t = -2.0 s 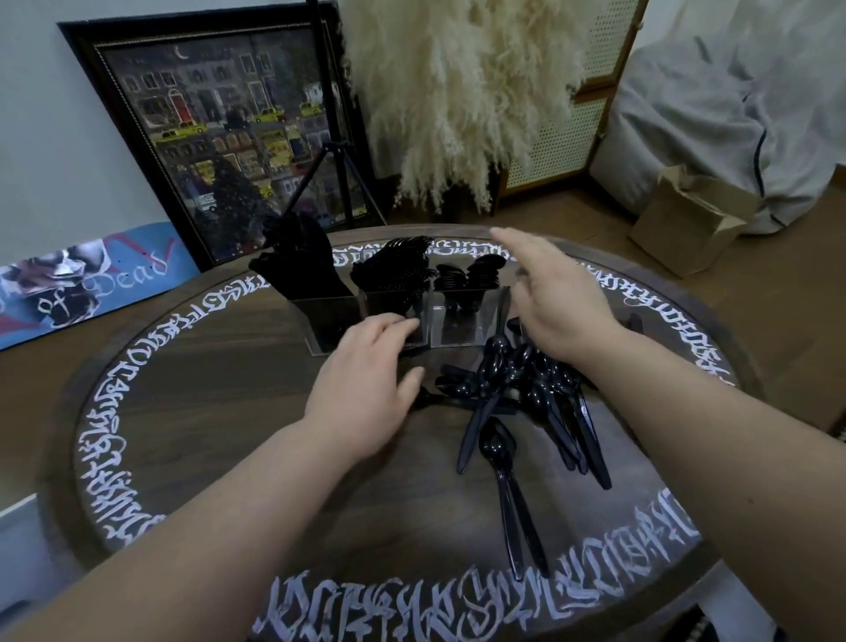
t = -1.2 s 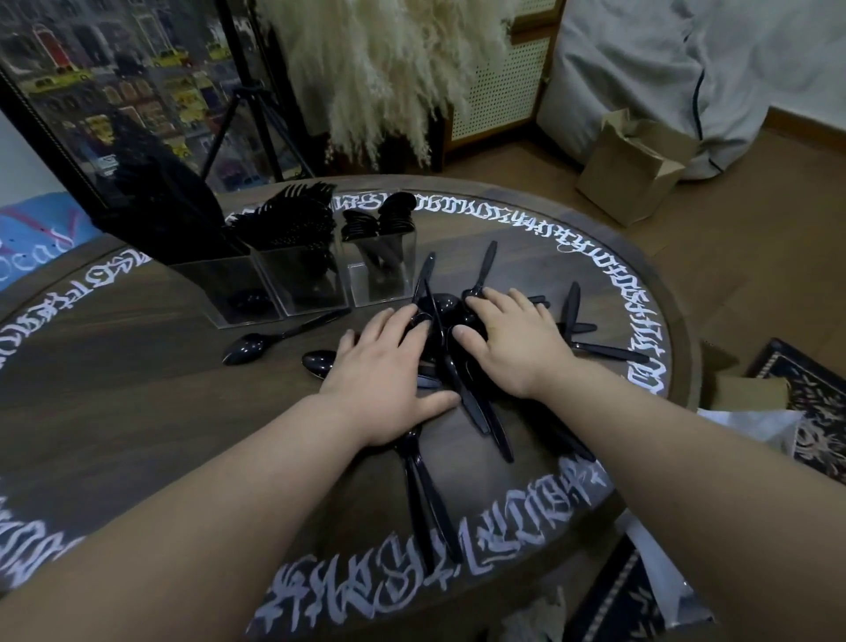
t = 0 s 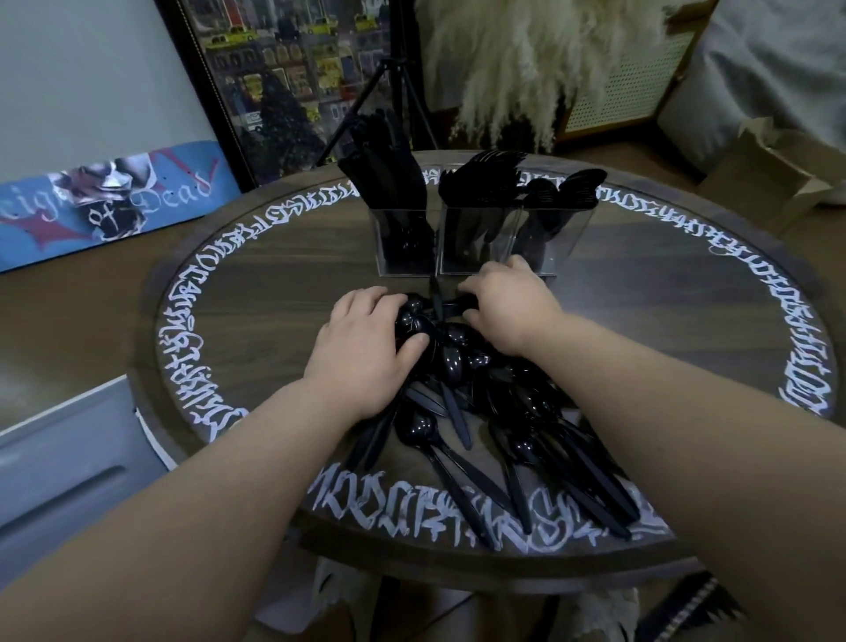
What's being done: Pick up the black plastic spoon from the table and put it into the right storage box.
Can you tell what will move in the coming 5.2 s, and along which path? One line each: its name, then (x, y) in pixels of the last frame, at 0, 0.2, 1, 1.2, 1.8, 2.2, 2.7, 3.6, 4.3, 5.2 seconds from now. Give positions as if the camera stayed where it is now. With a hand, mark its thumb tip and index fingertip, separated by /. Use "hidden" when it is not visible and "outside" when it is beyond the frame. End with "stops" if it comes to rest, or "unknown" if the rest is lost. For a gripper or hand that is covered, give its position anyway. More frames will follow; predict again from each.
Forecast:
small bunch of black plastic spoons: (460, 304) (465, 317) (462, 285) (467, 277) (430, 284) (410, 244) (471, 291) (499, 303) (511, 288) (696, 99)
left hand: (424, 328)/(402, 287) (430, 332)/(406, 284) (412, 307)/(399, 272) (446, 272)/(442, 298) (444, 269)/(451, 291) (411, 228)/(429, 236) (466, 298)/(462, 329) (463, 282)/(478, 308) (501, 300)/(512, 319) (530, 219)/(515, 143)
right hand: (463, 307)/(461, 288) (475, 315)/(477, 309) (492, 303)/(494, 304) (492, 306)/(498, 309) (472, 338)/(479, 312) (461, 337)/(465, 317) (499, 331)/(496, 328) (535, 299)/(547, 292) (563, 260)/(550, 233) (808, 57)/(785, 24)

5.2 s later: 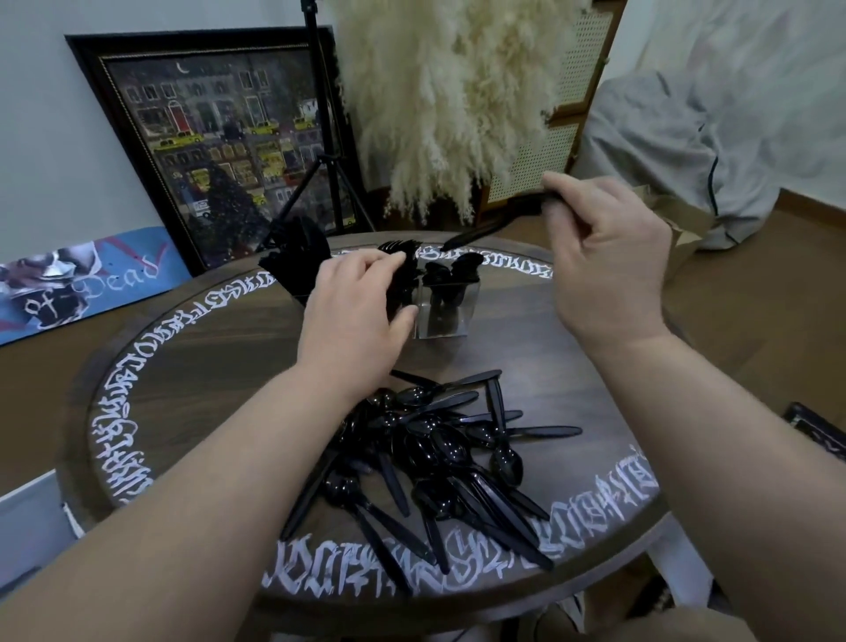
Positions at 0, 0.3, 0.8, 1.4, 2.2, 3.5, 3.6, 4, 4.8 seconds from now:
small bunch of black plastic spoons: (500, 220) (450, 240) (459, 272) (462, 272) hidden hidden hidden hidden hidden
small bunch of black plastic spoons: hidden hidden hidden hidden hidden (509, 393) (510, 385) (483, 357) (428, 357)
left hand: (413, 300)/(396, 244) (419, 292)/(402, 226) (447, 282)/(437, 227) (446, 269)/(445, 246) (461, 370)/(455, 310) (415, 376)/(422, 352) (415, 372)/(423, 368) (421, 355)/(430, 352) (423, 363)/(434, 370)
right hand: (557, 195)/(544, 174) (470, 211)/(461, 203) (457, 271)/(458, 222) (470, 266)/(458, 247) (498, 356)/(492, 294) (514, 406)/(521, 406) (514, 399)/(521, 401) (465, 375)/(478, 387) (414, 399)/(432, 403)

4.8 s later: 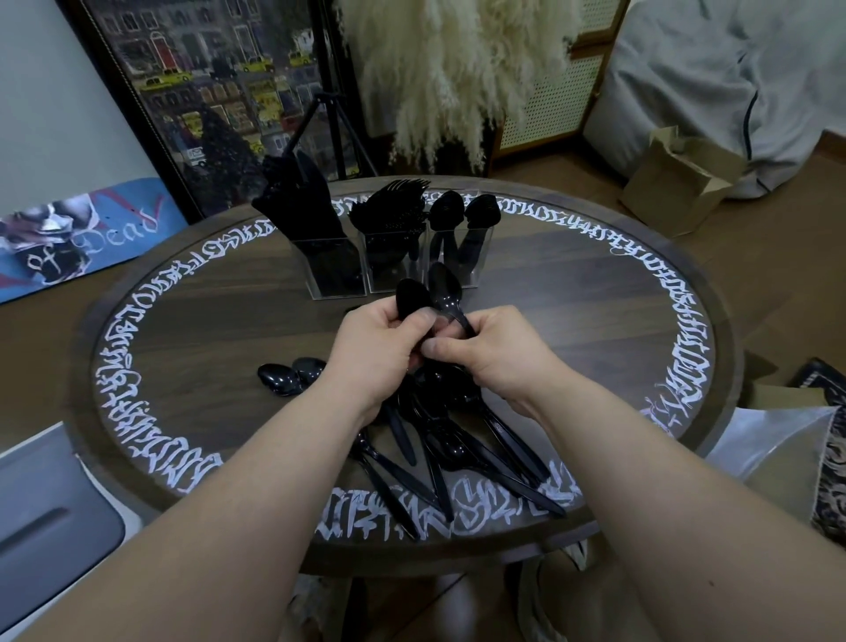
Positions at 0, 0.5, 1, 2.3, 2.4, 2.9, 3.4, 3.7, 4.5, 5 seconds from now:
small bunch of black plastic spoons: (436, 304) (458, 287) (474, 291) (462, 300) (461, 303) (462, 293) (584, 64) (486, 173) (472, 226) hidden
left hand: (431, 311)/(443, 318) (454, 313)/(462, 279) (446, 313)/(461, 338) (440, 307)/(463, 341) (440, 311)/(461, 344) (446, 309)/(455, 309) (442, 214)/(428, 150) (457, 229)/(455, 169) (446, 232)/(447, 185) (451, 366)/(446, 316)
right hand: (421, 349)/(440, 352) (447, 290)/(447, 288) (490, 261)/(485, 271) (479, 283)/(483, 256) (491, 281)/(489, 249) (491, 280)/(481, 253) (650, 34)/(635, 4) (524, 133)/(507, 118) (495, 234)/(489, 175) (523, 374)/(540, 340)

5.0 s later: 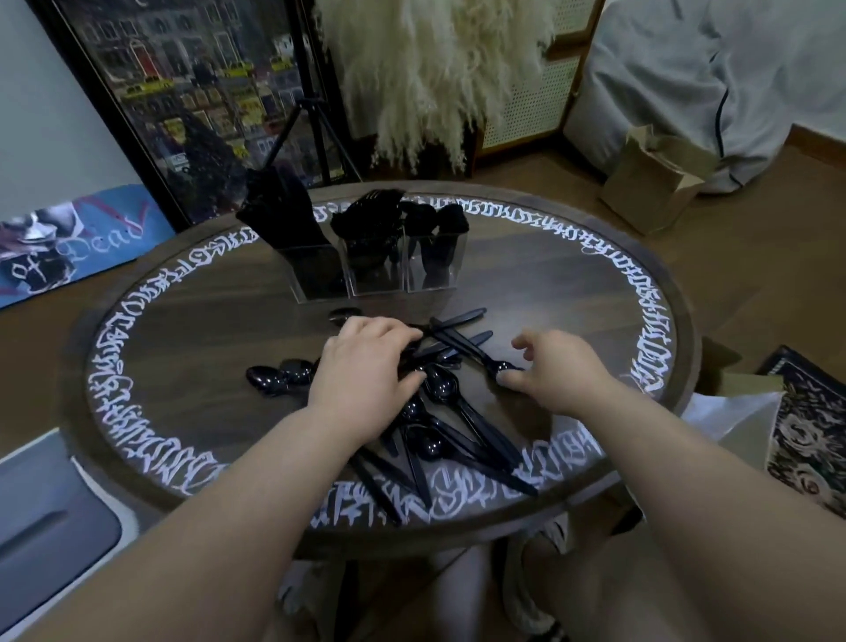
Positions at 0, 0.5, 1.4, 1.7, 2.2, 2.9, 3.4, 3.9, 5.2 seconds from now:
bunch of black plastic spoons: (486, 361) (470, 349) (355, 310) (340, 291) (398, 299) (407, 296) (397, 291) (400, 304) (410, 317)
left hand: (427, 365)/(422, 318) (452, 348)/(454, 314) (345, 323)/(345, 344) (331, 309)/(341, 325) (383, 316)/(394, 333) (389, 315)/(400, 333) (378, 309)/(387, 327) (384, 314)/(383, 338) (388, 331)/(387, 353)
right hand: (496, 370)/(513, 338) (498, 342)/(496, 342) (440, 351)/(432, 339) (433, 330)/(442, 330) (403, 319)/(402, 330) (407, 307)/(410, 309) (398, 311)/(399, 315) (446, 286)/(431, 293) (455, 287)/(439, 290)

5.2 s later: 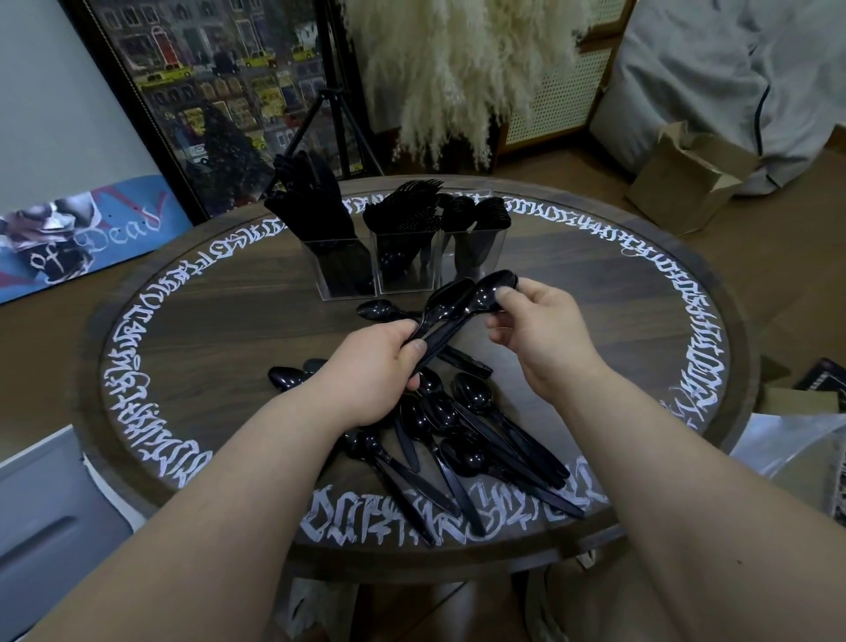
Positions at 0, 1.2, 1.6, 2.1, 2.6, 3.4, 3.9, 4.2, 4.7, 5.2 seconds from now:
bunch of black plastic spoons: (447, 322) (441, 316) (481, 285) (518, 147) (501, 163) (510, 162) (511, 175) (507, 193) (485, 222) (483, 218)
left hand: (423, 336)/(421, 360) (435, 323)/(428, 346) (455, 302)/(444, 271) (477, 234)/(455, 173) (472, 223)/(454, 191) (471, 232)/(455, 191) (475, 233)/(482, 182) (476, 239)/(481, 189) (464, 232)/(465, 203) (472, 236)/(475, 181)
right hand: (495, 290)/(480, 294) (474, 292)/(455, 265) (521, 260)/(508, 243) (556, 104)/(537, 86) (535, 136)/(518, 117) (549, 140)/(526, 120) (546, 170)/(523, 142) (532, 179)/(508, 158) (497, 231)/(481, 186) (496, 232)/(489, 165)

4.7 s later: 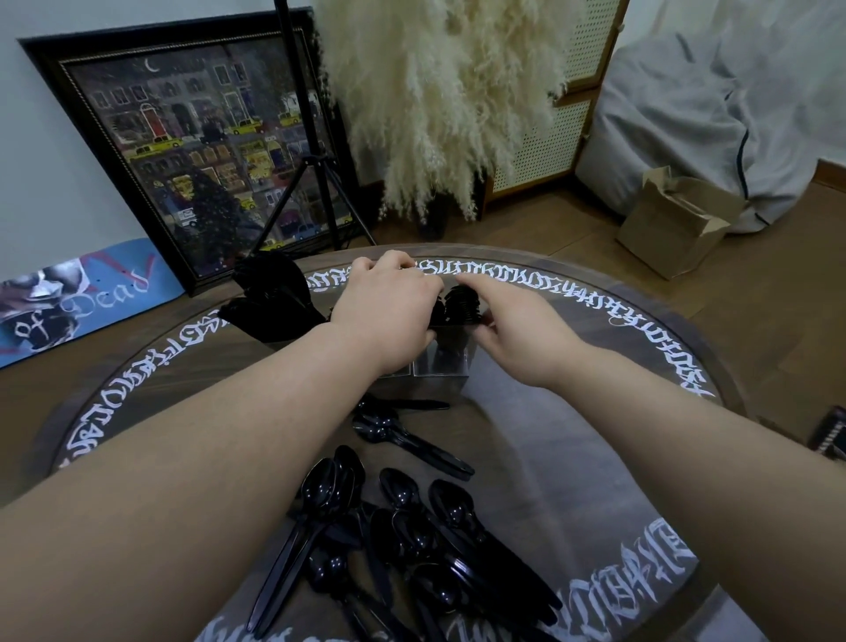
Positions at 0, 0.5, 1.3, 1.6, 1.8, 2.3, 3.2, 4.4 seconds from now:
black plastic spoon: hidden (483, 538) (478, 536) (445, 481) (408, 471) (320, 431) (309, 427) (406, 439)
black plastic spoon: (400, 404) (400, 404) (400, 404) (400, 404) (400, 404) (400, 404) (423, 431) (414, 425)
left hand: (437, 323)/(437, 290) (443, 332)/(445, 273) (415, 552)/(399, 473) (420, 477)/(414, 462) (423, 463)/(421, 492) (322, 427)/(328, 453) (307, 432)/(331, 441) (399, 454)/(416, 458)
right hand: (471, 322)/(452, 274) (468, 326)/(458, 257) (481, 544)/(505, 547) (445, 497)/(465, 505) (403, 507)/(424, 504) (428, 421)/(422, 384) (451, 443)/(454, 452) (438, 406)/(421, 370)

